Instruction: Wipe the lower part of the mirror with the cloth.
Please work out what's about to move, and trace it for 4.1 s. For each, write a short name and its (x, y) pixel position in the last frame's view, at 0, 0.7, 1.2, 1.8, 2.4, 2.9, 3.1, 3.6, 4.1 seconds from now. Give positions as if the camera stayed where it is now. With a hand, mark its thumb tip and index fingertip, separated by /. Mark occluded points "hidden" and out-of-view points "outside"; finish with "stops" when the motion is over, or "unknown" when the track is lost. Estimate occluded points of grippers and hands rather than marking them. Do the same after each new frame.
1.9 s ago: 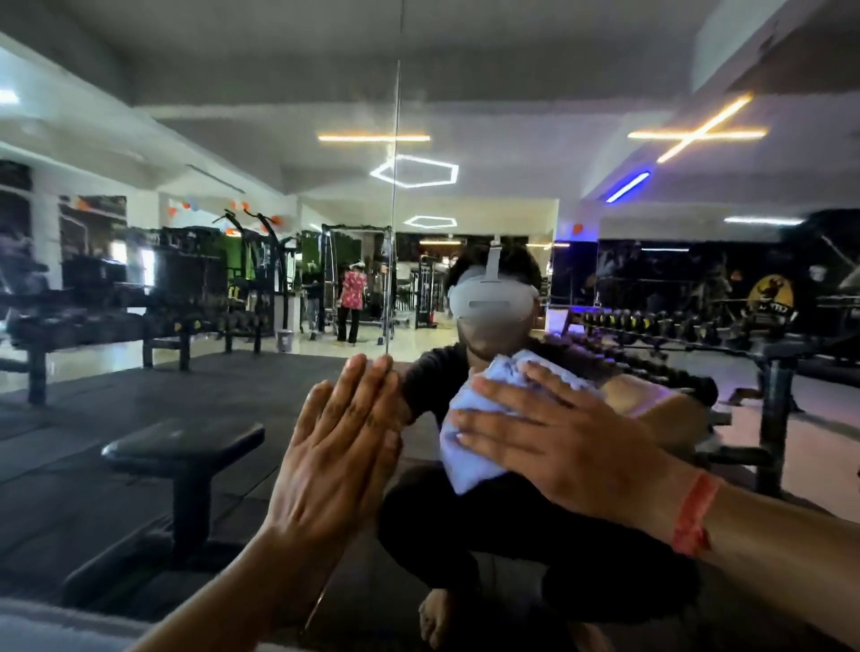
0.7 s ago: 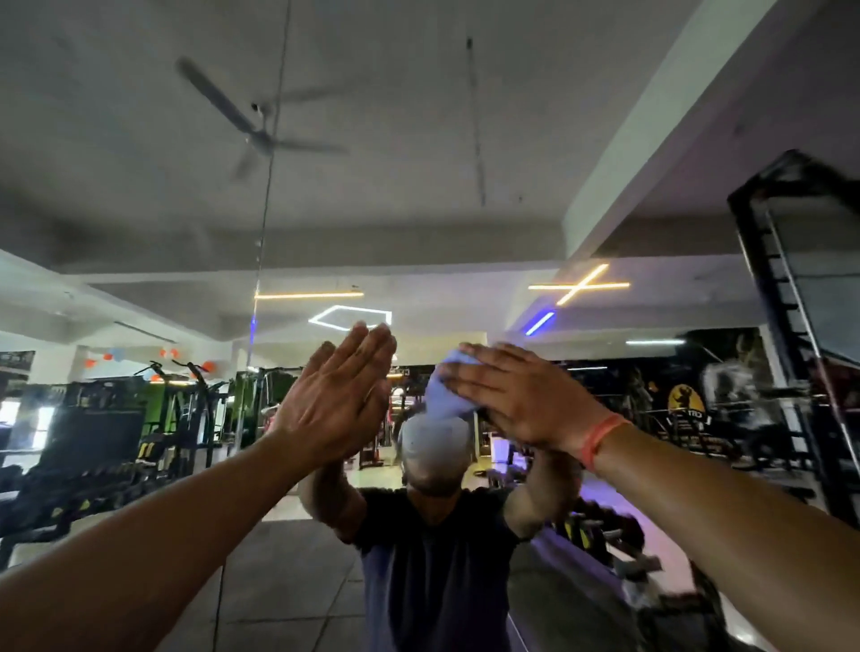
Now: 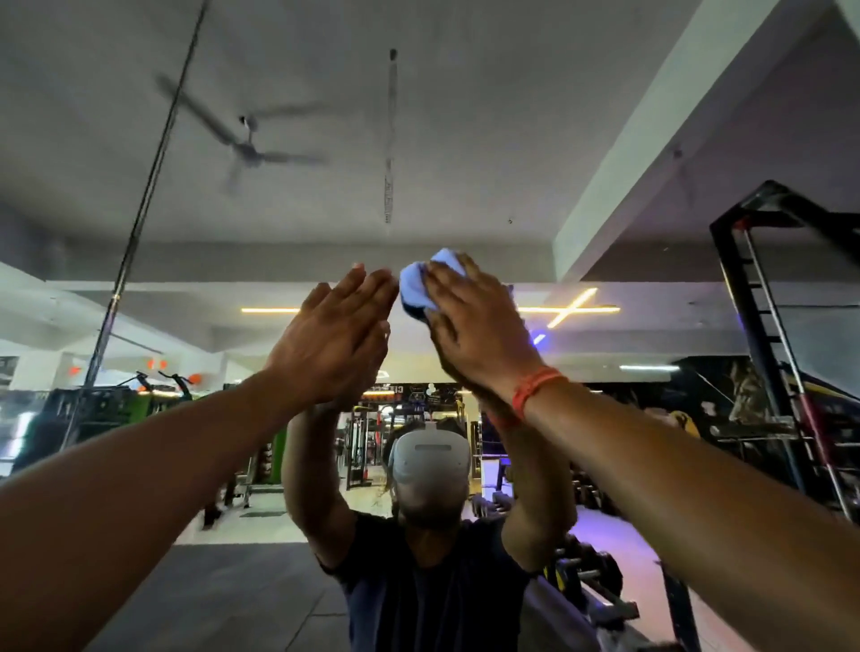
light blue cloth: (437, 282) (513, 299) (385, 441) (394, 453) (422, 485) (405, 414) (426, 496) (442, 436) (439, 421)
left hand: (384, 324)/(389, 286) (420, 347)/(431, 300) (378, 392)/(406, 351) (353, 420)/(382, 380) (462, 501)/(435, 416) (436, 455)/(444, 379) (444, 523)/(472, 459) (455, 448)/(482, 394) (445, 443)/(484, 408)
right hand: (435, 310)/(425, 273) (509, 320)/(505, 288) (379, 475)/(374, 425) (407, 489)/(395, 431) (508, 489)/(523, 428) (508, 494)/(524, 438) stops

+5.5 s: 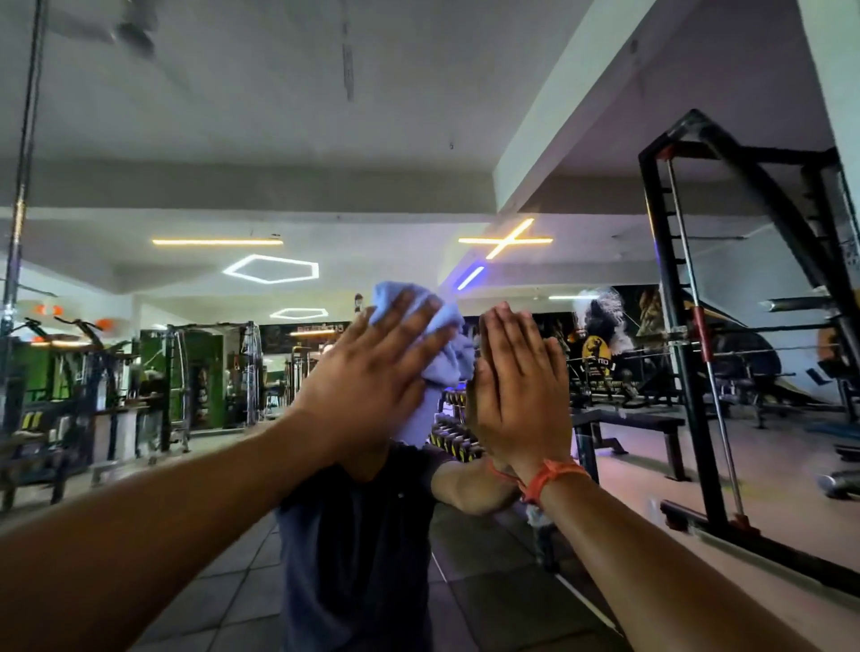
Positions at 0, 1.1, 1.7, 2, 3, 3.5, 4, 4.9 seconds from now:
light blue cloth: (419, 352) (444, 503) (481, 439) (485, 369) (427, 525) (521, 400) (546, 350) (622, 333)
left hand: (423, 375)/(444, 319) (444, 540)/(474, 485) (475, 462)/(508, 421) (484, 395)/(502, 342) (422, 554)/(451, 509) (498, 420)/(535, 376) (543, 386)/(543, 266) (538, 269)/(545, 237)
right hand: (490, 359)/(494, 314) (520, 468)/(529, 410) (524, 484)/(537, 427) (526, 484)/(537, 426) (529, 483)/(540, 428) (561, 463)/(554, 422) (566, 344)/(597, 313) (576, 327)/(592, 282)

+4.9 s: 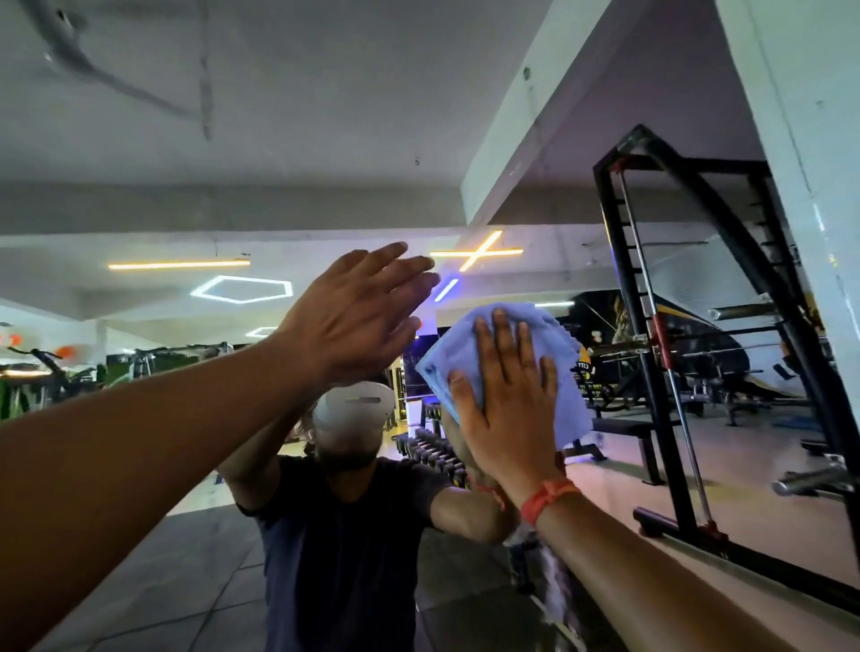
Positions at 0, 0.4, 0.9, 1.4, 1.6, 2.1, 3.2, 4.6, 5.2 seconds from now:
light blue cloth: (508, 376) (495, 380) (507, 368) (516, 341) (482, 376) (523, 392) (422, 409) (472, 255) (423, 295)
left hand: (412, 314)/(425, 277) (408, 322)/(421, 280) (403, 326)/(415, 282) (405, 329)/(415, 283) (403, 327)/(415, 283) (402, 326)/(415, 282) (349, 315)/(371, 274) (348, 314)/(356, 262) (347, 315)/(356, 263)
right hand: (459, 373)/(479, 322) (450, 391)/(458, 335) (478, 391)/(473, 337) (468, 348)/(490, 293) (441, 425)/(442, 353) (493, 411)/(494, 353) (392, 460)/(375, 401) (432, 235)/(452, 194) (390, 322)/(386, 268)

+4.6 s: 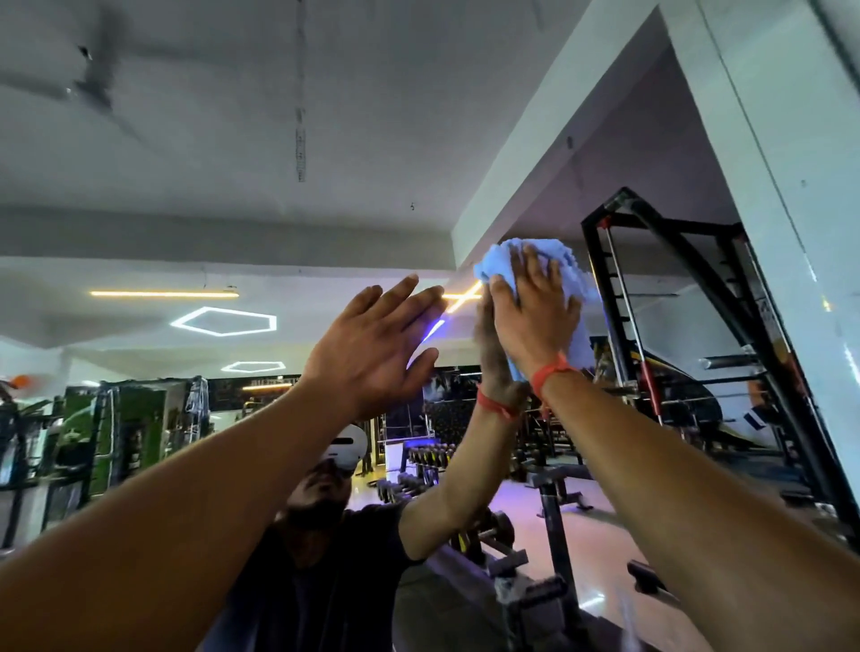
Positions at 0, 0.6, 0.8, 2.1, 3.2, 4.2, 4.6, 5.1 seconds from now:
light blue cloth: (535, 298) (504, 334) (550, 314) (594, 426) (568, 451) (574, 460) (598, 453) (643, 445)
left hand: (430, 349)/(434, 300) (429, 350)/(433, 301) (429, 349)/(432, 301) (430, 351)/(432, 301) (469, 460)/(485, 407) stops
right hand: (500, 278)/(517, 243) (473, 359)/(466, 307) (529, 290)/(544, 256) (569, 430)/(569, 380) (560, 491)/(548, 439) (551, 488)/(555, 434) (578, 466)/(579, 420) (625, 427)/(635, 393)

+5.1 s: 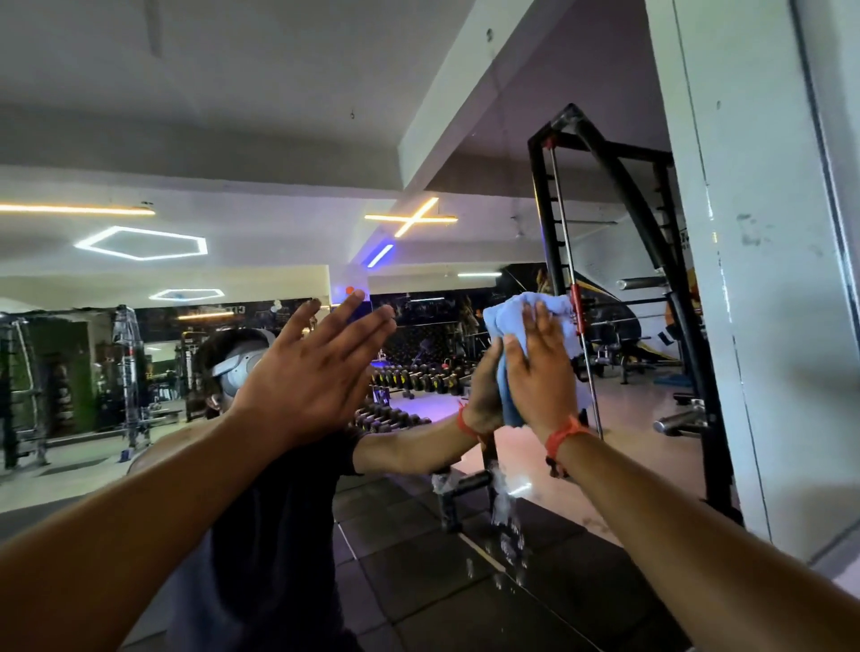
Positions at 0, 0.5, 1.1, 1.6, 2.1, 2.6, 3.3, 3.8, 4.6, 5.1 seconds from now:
light blue cloth: (529, 350) (494, 479) (532, 532) (489, 541) (544, 543) (532, 560) (500, 576) (521, 600) (532, 514) (549, 517)
left hand: (364, 365)/(381, 317) (409, 504)/(439, 467) (403, 504)/(434, 456) (403, 505)/(433, 454) (406, 504)/(434, 457) (406, 505)/(435, 459) (397, 564)/(419, 504) (397, 601)/(414, 530) (426, 569)/(420, 516) (437, 586)/(424, 526)
right hand: (513, 333)/(529, 304) (467, 517)/(470, 461) (499, 534)/(515, 491) (481, 586)/(472, 532) (534, 530)/(556, 496) (513, 540)/(538, 514) (483, 543)/(511, 516) (524, 556)/(549, 525) (499, 572)/(474, 534) (523, 558)/(504, 522)

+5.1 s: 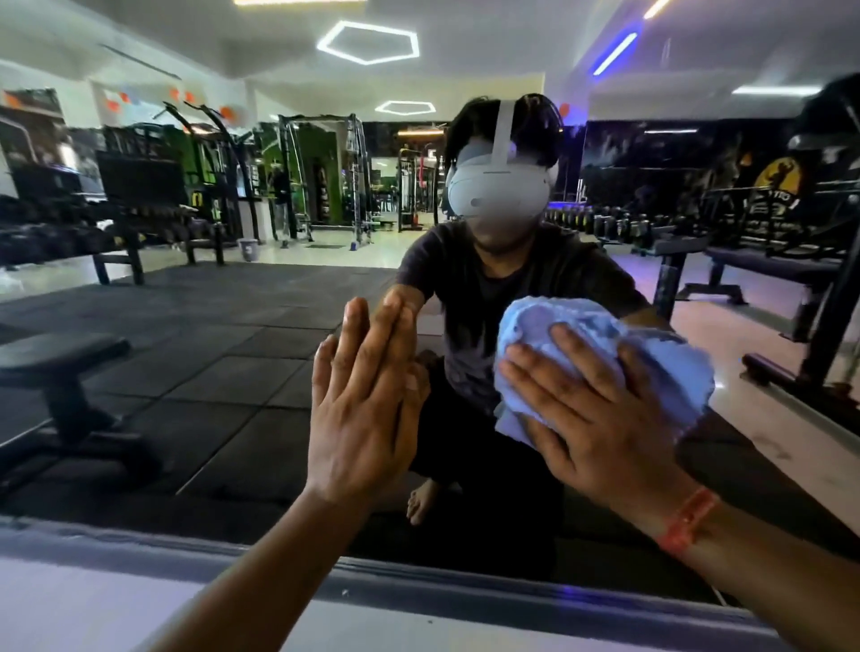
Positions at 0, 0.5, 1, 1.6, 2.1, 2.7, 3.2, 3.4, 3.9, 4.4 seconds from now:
light blue cloth: (594, 368) (560, 392) (585, 397) (618, 404) (582, 408) (761, 45) (638, 42) outside outside outside
left hand: (403, 378)/(401, 310) (425, 401)/(408, 339) (423, 402)/(405, 343) (422, 405)/(402, 344) (424, 403)/(403, 343) (412, 67)/outside outside outside outside outside
right hand: (533, 400)/(517, 347) (514, 441)/(479, 404) unknown

